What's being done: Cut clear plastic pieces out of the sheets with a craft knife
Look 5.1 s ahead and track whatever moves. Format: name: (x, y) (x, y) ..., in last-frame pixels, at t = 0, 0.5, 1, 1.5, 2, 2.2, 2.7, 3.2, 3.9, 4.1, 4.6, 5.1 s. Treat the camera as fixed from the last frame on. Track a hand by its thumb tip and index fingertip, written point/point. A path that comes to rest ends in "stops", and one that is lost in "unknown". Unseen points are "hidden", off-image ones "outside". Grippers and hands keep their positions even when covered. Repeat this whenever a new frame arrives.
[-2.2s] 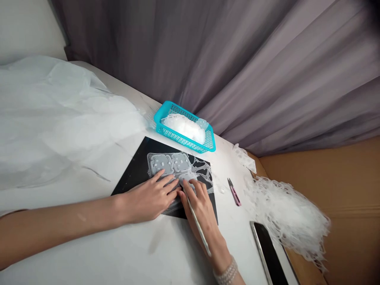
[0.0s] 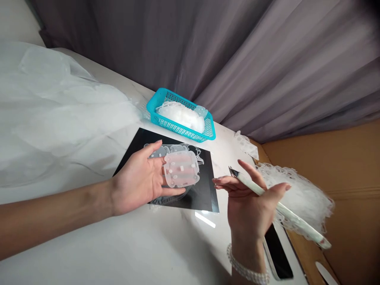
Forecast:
white craft knife: (278, 207) (277, 215) (254, 223) (237, 201) (227, 146) (203, 172) (203, 179) (191, 179) (183, 198) (178, 200) (265, 183) (242, 232)
small clear plastic sheet with cut-outs: (175, 152) (175, 152) (175, 152) (175, 152) (171, 172) (169, 175) (169, 174) (169, 171) (174, 166) (180, 163) (183, 180) (189, 187)
clear plastic piece: (181, 169) (184, 174) (196, 171) (179, 179) hidden hidden hidden hidden hidden hidden hidden hidden
clear plastic piece: hidden hidden hidden hidden hidden (168, 158) (168, 158) (168, 158) (168, 158) (168, 158) (228, 164) (169, 175)
left hand: (166, 140)/(191, 159) (167, 143)/(194, 163) (168, 152)/(186, 165) (168, 156)/(183, 167) (168, 172)/(177, 166) (164, 174)/(174, 158) (168, 192)/(170, 168) (165, 191)/(170, 171) (162, 191)/(168, 171) (161, 192)/(166, 172) (157, 188)/(168, 170) (179, 151)/(184, 162)
right hand: (291, 180)/(236, 163) (255, 169)/(238, 185) (208, 174)/(227, 193) (198, 172)/(216, 181) (216, 122)/(206, 128) (198, 149)/(190, 151) (182, 161)/(181, 157) (170, 167)/(165, 166) (169, 172)/(161, 163) (165, 174)/(158, 161) (244, 161)/(246, 157) (226, 186)/(186, 169)

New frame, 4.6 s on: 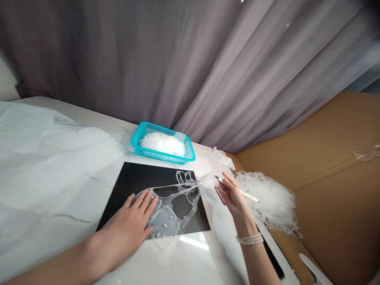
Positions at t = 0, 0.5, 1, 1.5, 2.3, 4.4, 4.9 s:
white craft knife: (239, 191) (220, 237) (183, 203) (179, 206) (235, 236) hidden hidden
small clear plastic sheet with cut-outs: (172, 206) (177, 210) (168, 216) (166, 218) (188, 204) stops
clear plastic piece: (208, 180) (159, 204) (157, 206) (157, 209) (183, 204) (167, 181) (159, 130)
left hand: (148, 221)/(157, 199) (165, 179)/(171, 188) (168, 198)/(168, 194) (171, 202)/(168, 195) (187, 194)/(185, 189) (150, 171)/(163, 162) (164, 130)/(163, 121)
right hand: (220, 175)/(221, 172) (203, 202)/(173, 195) (169, 188)/(176, 193) (170, 196)/(175, 196) (196, 201)/(224, 222) unknown

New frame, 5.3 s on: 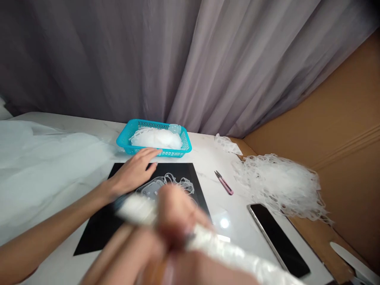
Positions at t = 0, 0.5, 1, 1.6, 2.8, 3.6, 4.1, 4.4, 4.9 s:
white craft knife: hidden (192, 223) (219, 189) (192, 222) (184, 246) (180, 254) (264, 205) (227, 234) (208, 233)
small clear plastic sheet with cut-outs: (166, 187) (168, 204) (173, 193) (164, 190) (160, 192) (164, 190) (173, 194) (174, 189) (174, 189)
clear plastic piece: (167, 220) (167, 220) (167, 220) (167, 220) (167, 220) (167, 220) (211, 188) (164, 216) (155, 224)
left hand: (159, 163)/(165, 151) (173, 179)/(173, 181) (165, 164)/(166, 154) (153, 243)/(159, 219) (152, 242)/(160, 220) (156, 249)/(160, 218) (155, 243)/(161, 219) (170, 197)/(177, 198) (166, 188)/(183, 197)

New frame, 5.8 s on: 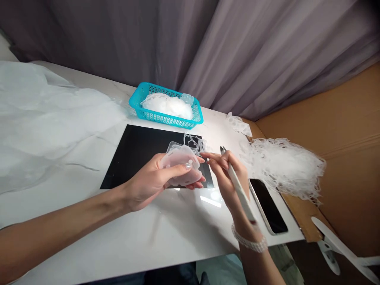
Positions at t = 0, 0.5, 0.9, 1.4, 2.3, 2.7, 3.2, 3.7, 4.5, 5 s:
white craft knife: (238, 186) (252, 199) (258, 202) (251, 191) (231, 183) (206, 169) (209, 157) (189, 168) (180, 171) (184, 179)
small clear plastic sheet with cut-outs: (189, 147) (189, 147) (189, 147) (189, 147) (189, 147) (191, 156) (173, 158) (171, 151) (171, 150) (172, 148)
clear plastic piece: (180, 168) (187, 159) (178, 163) (180, 166) hidden hidden hidden hidden hidden hidden
left hand: (195, 163)/(204, 161) (172, 146)/(184, 149) (158, 138)/(185, 146) (162, 140)/(188, 148) (173, 129)/(179, 112) (169, 157)/(177, 148) (160, 181)/(161, 158) (158, 186)/(167, 166) (159, 187)/(163, 166) (155, 185)/(163, 169)
right hand: (210, 159)/(224, 171) (205, 162)/(228, 174) (223, 157)/(234, 177) (220, 156)/(229, 171) (215, 155)/(221, 169) (198, 150)/(205, 158) (195, 134)/(187, 140) (169, 155)/(168, 155) (162, 161)/(158, 163) (167, 165)/(162, 165)

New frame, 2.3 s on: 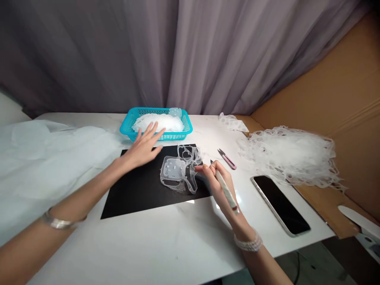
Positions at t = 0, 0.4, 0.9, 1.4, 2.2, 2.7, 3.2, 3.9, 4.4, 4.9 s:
white craft knife: (225, 188) (200, 177) (198, 166) (183, 180) (174, 185) (179, 192) (181, 199) (228, 145) (208, 175) (190, 178)
small clear plastic sheet with cut-outs: (182, 168) (180, 168) (161, 174) (163, 167) (161, 166) (162, 164) (166, 162) (180, 164) (165, 172) (165, 172)
clear plastic piece: (173, 169) (173, 169) (173, 169) (173, 169) (173, 169) (173, 169) (173, 169) (195, 148) (162, 155) (147, 183)
left hand: (163, 144)/(166, 127) (165, 172)/(172, 161) (159, 198)/(157, 174) (156, 204)/(164, 182) (158, 205)/(160, 182) (153, 204)/(160, 185) (162, 197)/(163, 183) (154, 200)/(162, 183) (144, 157)/(160, 158) (156, 176)/(161, 173)
right hand: (203, 162)/(213, 174) (189, 159)/(197, 166) (179, 146)/(175, 153) (162, 171)/(162, 171) (155, 178)/(153, 181) (161, 182)/(158, 182) (160, 182)/(149, 179) (209, 144)/(206, 142) (171, 160)/(163, 156) (165, 170)/(180, 169)

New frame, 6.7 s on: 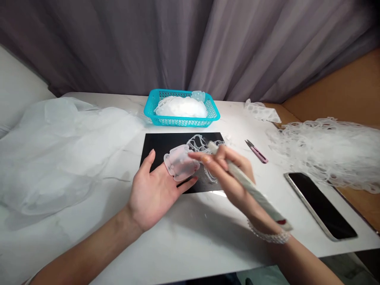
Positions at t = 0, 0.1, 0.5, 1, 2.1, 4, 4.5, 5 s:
white craft knife: (249, 187) (266, 173) (270, 164) (248, 163) (240, 165) hidden hidden (254, 161)
clear plastic piece: (182, 162) (181, 162) (184, 163) (183, 162) (196, 170) hidden hidden hidden
left hand: (160, 148)/(187, 149) (159, 148)/(185, 147) (159, 149)/(187, 146) (163, 154)/(195, 151) (187, 165)/(197, 158) unknown
right hand: (202, 157)/(225, 171) (222, 144)/(239, 159) (229, 139)/(242, 151) (211, 147)/(214, 157) (204, 157)/(224, 160) unknown

